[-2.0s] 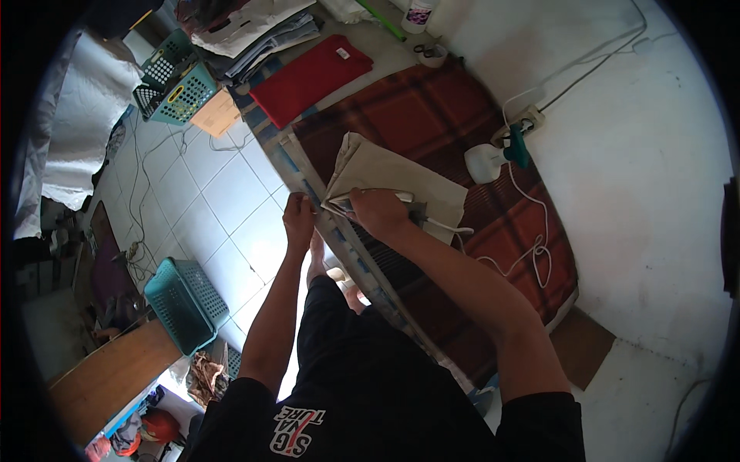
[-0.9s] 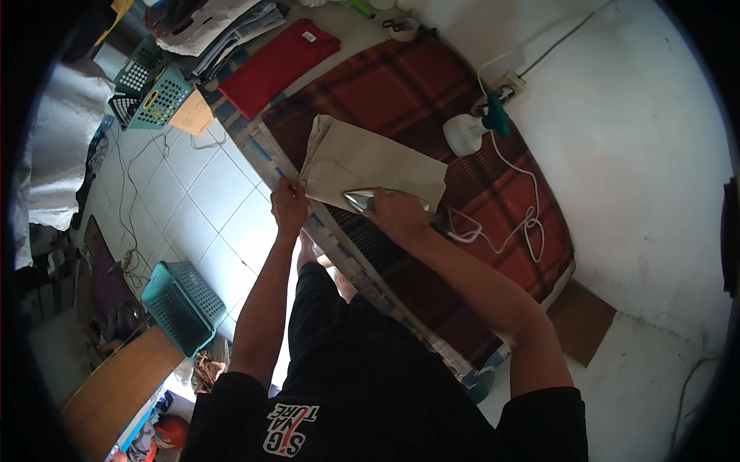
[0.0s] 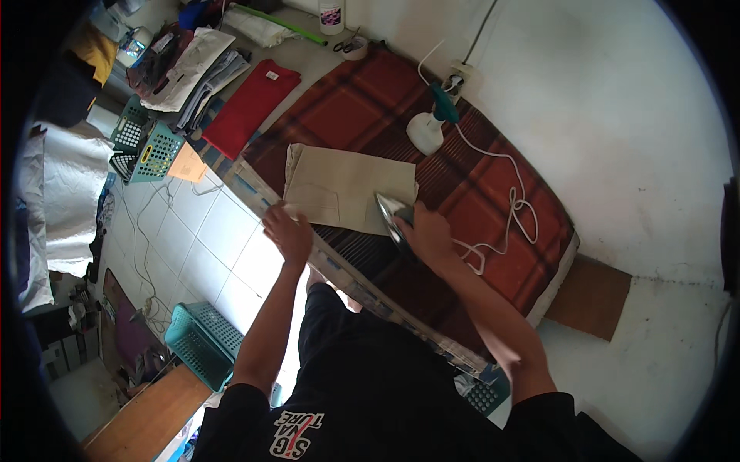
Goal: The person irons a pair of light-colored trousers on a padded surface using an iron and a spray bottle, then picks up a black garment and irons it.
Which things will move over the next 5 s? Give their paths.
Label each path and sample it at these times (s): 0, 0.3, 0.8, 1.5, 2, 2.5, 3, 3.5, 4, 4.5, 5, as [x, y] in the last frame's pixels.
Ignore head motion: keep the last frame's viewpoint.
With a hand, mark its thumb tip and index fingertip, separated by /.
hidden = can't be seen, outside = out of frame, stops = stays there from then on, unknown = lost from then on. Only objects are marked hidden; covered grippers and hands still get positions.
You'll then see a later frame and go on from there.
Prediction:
electric clothes iron: [399, 223] [390, 185] [477, 258] [468, 265] [361, 194] [367, 198] [392, 200] [378, 179] [405, 182] [364, 227] [352, 227]
folded beige trousers: [349, 189] [349, 189] [380, 176] [336, 181] [329, 172] stops
left hand: [297, 212]/[284, 204] [344, 221]/[354, 191] [337, 180]/[350, 156] [307, 195]/[315, 198] [324, 158]/[325, 144] [326, 152]/[321, 148] [324, 155]/[316, 147] [325, 155]/[315, 148] [324, 154]/[319, 147] [317, 149]/[307, 141] [318, 148]/[305, 140]
right hand: [394, 225]/[413, 216] [385, 171]/[403, 172] [477, 242]/[490, 243] [468, 251]/[482, 256] [352, 191]/[372, 192] [356, 197]/[377, 197] [371, 197]/[390, 201] [369, 180]/[390, 182] [394, 176]/[416, 180] [344, 226]/[363, 230] [337, 228]/[358, 227]

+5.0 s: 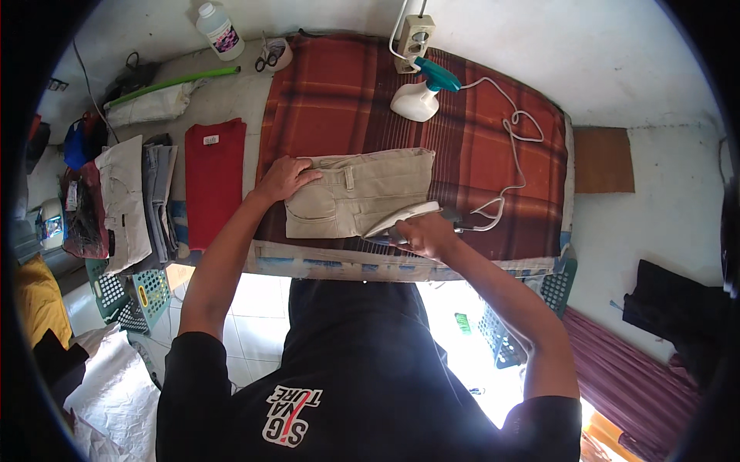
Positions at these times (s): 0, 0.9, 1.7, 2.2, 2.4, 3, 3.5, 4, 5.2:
electric clothes iron: [405, 225] [326, 219] [314, 224] [351, 192] [351, 190] [393, 190] [400, 163] [498, 180] [505, 210]
folded beige trousers: [358, 194] [358, 194] [358, 194] [358, 194] [358, 194] [358, 194] [358, 194] [359, 195] [124, 232]
left hand: [321, 174]/[300, 174] [296, 171]/[290, 171] [303, 168]/[301, 165] [297, 170]/[291, 169] [293, 169]/[288, 169] [291, 172]/[287, 169] [290, 174]/[285, 173] [291, 184]/[273, 177] [138, 306]/[137, 278]
right hand: [394, 235]/[408, 221] [325, 217]/[341, 206] [321, 219]/[331, 211] [340, 191]/[357, 182] [335, 188]/[350, 177] [381, 192]/[399, 182] [397, 166]/[415, 156] [480, 163]/[499, 153] [150, 135]/[149, 120]

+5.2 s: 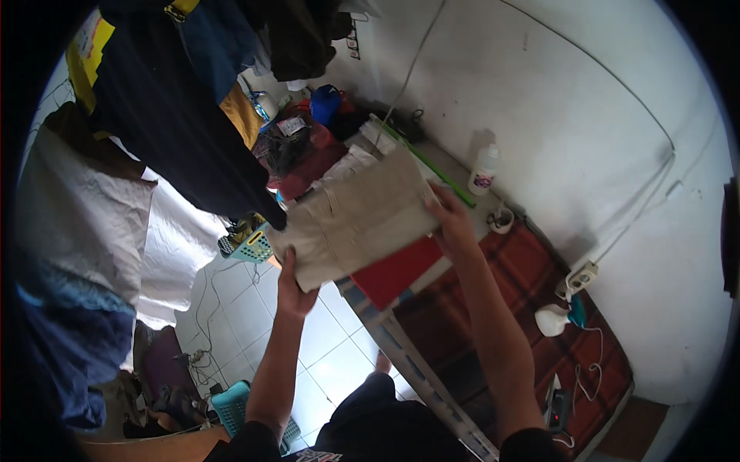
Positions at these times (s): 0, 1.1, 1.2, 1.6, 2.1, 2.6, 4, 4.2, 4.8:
electric clothes iron: [557, 405] [560, 405] [562, 410] [612, 436] [616, 407] stops
folded beige trousers: [353, 218] [342, 194] stops
black garment: hidden outside outside outside outside outside outside [565, 442] [609, 443]
left hand: [288, 251]/[304, 239] [457, 361]/[460, 349] [481, 372]/[487, 355] [497, 365]/[499, 344] [496, 359]/[497, 339] [490, 336]/[491, 316] [546, 441]/[572, 425] [589, 416]/[597, 402] [556, 367]/[552, 336]
right hand: [427, 200]/[425, 186] [547, 406]/[558, 401] [549, 403]/[558, 399] [597, 427]/[600, 424] [602, 405]/[606, 404] outside outside [621, 460]/[625, 443] unknown

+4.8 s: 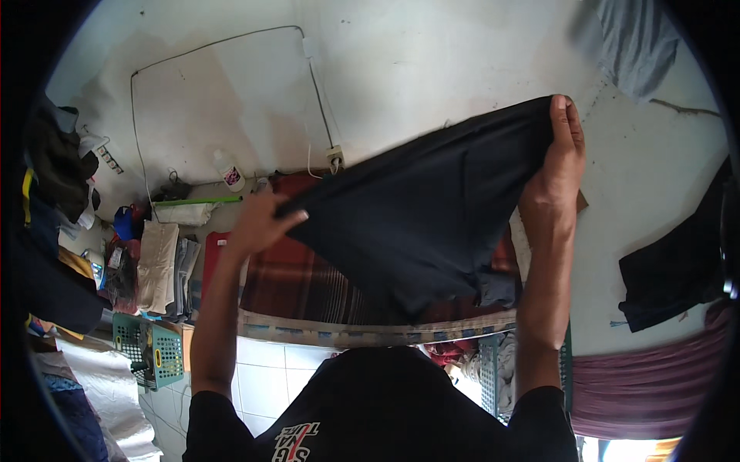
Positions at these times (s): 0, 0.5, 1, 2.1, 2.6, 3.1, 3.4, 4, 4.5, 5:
black garment: [422, 214] [336, 293] [328, 291] [328, 291] [266, 272] [315, 258] [321, 268] [319, 288] [304, 285] [228, 181]
left hand: [306, 221]/[292, 210] [290, 348]/[272, 328] [267, 353]/[265, 337] [244, 292]/[256, 269] [218, 254]/[203, 213] [291, 285]/[285, 220] [277, 275]/[259, 236] [266, 253]/[294, 261] [273, 278]/[285, 259] [142, 172]/[160, 165]
right hand: [559, 101]/[545, 95] [405, 337]/[409, 333] [324, 315]/[318, 305] [418, 240]/[415, 242] [354, 320]/[345, 316] [312, 296]/[304, 281] [379, 251]/[363, 231] [391, 206]/[383, 210] [329, 265]/[312, 265] [276, 56]/[275, 46]

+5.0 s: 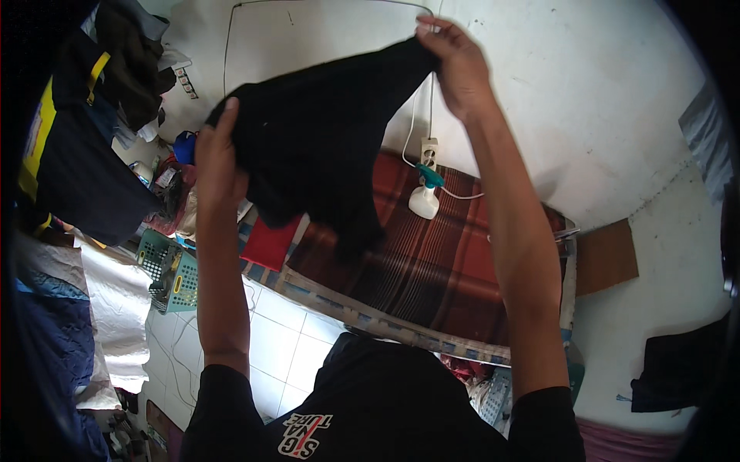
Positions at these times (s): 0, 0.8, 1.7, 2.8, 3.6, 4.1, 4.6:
black garment: [318, 139] [353, 257] [364, 273] [358, 256] stops
white spray bottle with teal trigger: [424, 196] [424, 196] [424, 196] [424, 196] [424, 196] [432, 209] [483, 298]
left hand: [234, 102]/[254, 101] [361, 312]/[355, 314] [429, 274]/[436, 267] [437, 259]/[434, 255] [417, 248]/[415, 240] [435, 309]/[436, 280] [441, 351]/[446, 329]
right hand: [419, 31]/[416, 20] [453, 301]/[455, 294] [455, 306]/[459, 307] [457, 295]/[465, 294] [452, 274]/[477, 268] [423, 197]/[428, 189] [467, 260]/[467, 268]

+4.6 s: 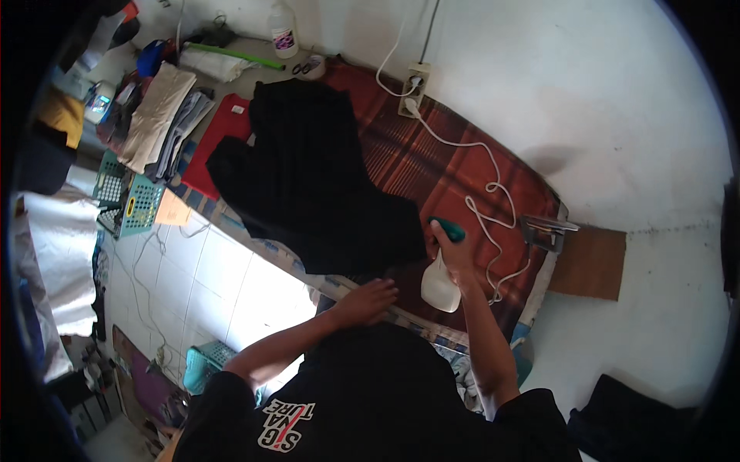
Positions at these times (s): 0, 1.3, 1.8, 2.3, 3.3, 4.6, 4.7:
electric clothes iron: [547, 232] [547, 232] [547, 232] [547, 232] [390, 231] [393, 234] [396, 225]
white spray bottle with teal trigger: [442, 274] [434, 149] [443, 150] stops
left hand: [383, 315]/[394, 293] [351, 304]/[340, 275] [346, 298]/[343, 273] [337, 274]/[339, 268] [371, 193]/[372, 185] stops
right hand: [435, 223]/[433, 231] [445, 128]/[449, 124] [512, 269]/[524, 260] [540, 261]/[555, 264] [386, 216]/[401, 226] [389, 220]/[406, 228] [393, 212]/[409, 220]

